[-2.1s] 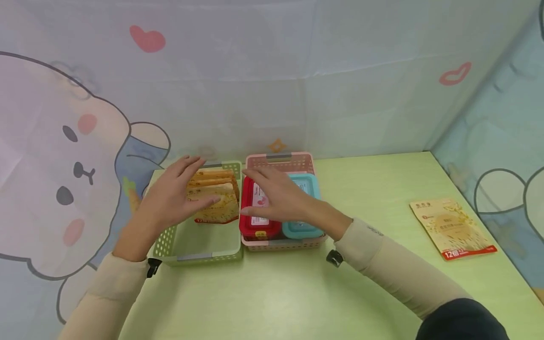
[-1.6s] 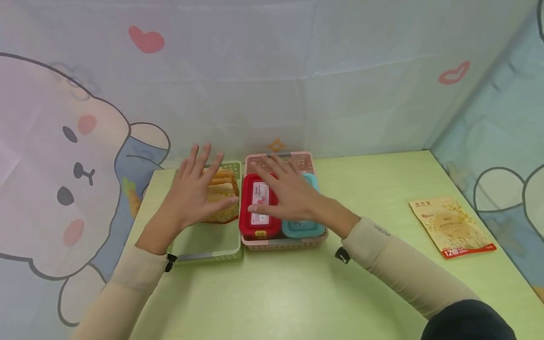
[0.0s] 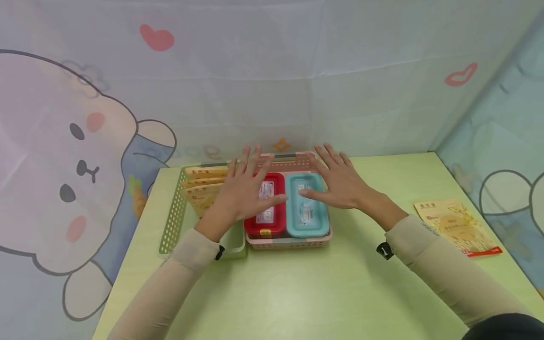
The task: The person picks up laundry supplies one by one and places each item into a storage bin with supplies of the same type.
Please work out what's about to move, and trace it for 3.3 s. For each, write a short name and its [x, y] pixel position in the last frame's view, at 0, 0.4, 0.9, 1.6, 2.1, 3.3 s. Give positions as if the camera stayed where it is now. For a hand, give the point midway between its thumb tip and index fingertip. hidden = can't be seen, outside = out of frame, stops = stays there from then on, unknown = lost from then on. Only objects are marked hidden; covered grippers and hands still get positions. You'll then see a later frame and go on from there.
left hand: [277, 175] [285, 175] [296, 175] [315, 170] [327, 165] [374, 186]
right hand: [300, 172] [310, 172] [322, 169] [341, 164] [353, 160] [393, 164]

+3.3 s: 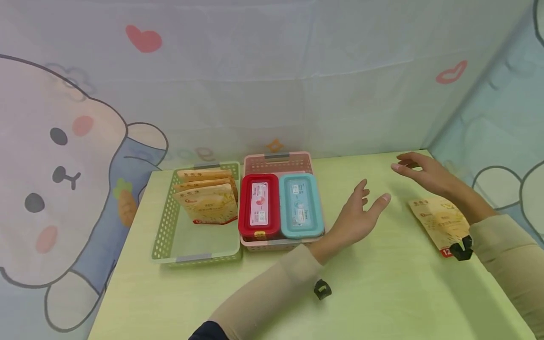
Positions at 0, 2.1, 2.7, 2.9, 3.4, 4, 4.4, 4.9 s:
yellow laundry soap pouch: [446, 226] [434, 227] [417, 219] [410, 218] [404, 214] [405, 207] [401, 200] [393, 195]
left hand: [368, 185] [376, 218] [375, 218] [371, 214] [367, 206] [376, 204] [375, 203] [372, 193]
right hand: [386, 163] [427, 197] [406, 187] [403, 185] [402, 183] [409, 172] [410, 169] [412, 169]

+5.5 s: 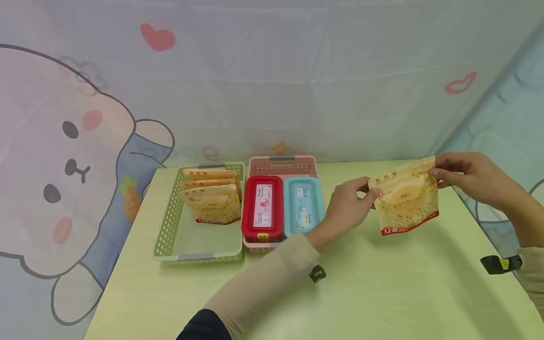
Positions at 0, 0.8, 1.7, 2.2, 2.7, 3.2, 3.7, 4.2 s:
yellow laundry soap pouch: [405, 197] [385, 191] [371, 187] [363, 185] [354, 182] [337, 182] [327, 182] [313, 183]
left hand: [369, 193] [349, 183] [339, 175] [331, 174] [322, 171] [309, 169] [300, 170] [286, 173]
right hand: [417, 172] [404, 171] [391, 169] [383, 167] [374, 165] [359, 166] [350, 168] [336, 168]

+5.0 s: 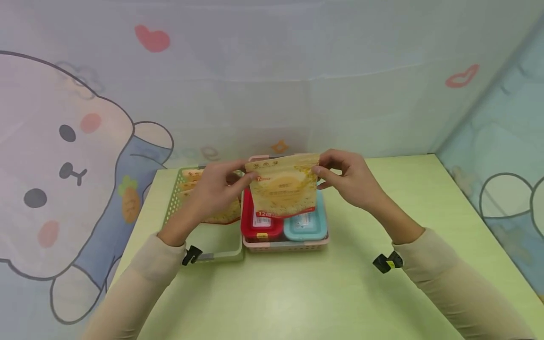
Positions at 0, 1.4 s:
yellow laundry soap pouch: [283, 186] [225, 198]
left hand: [258, 177] [201, 190]
right hand: [309, 172] [255, 182]

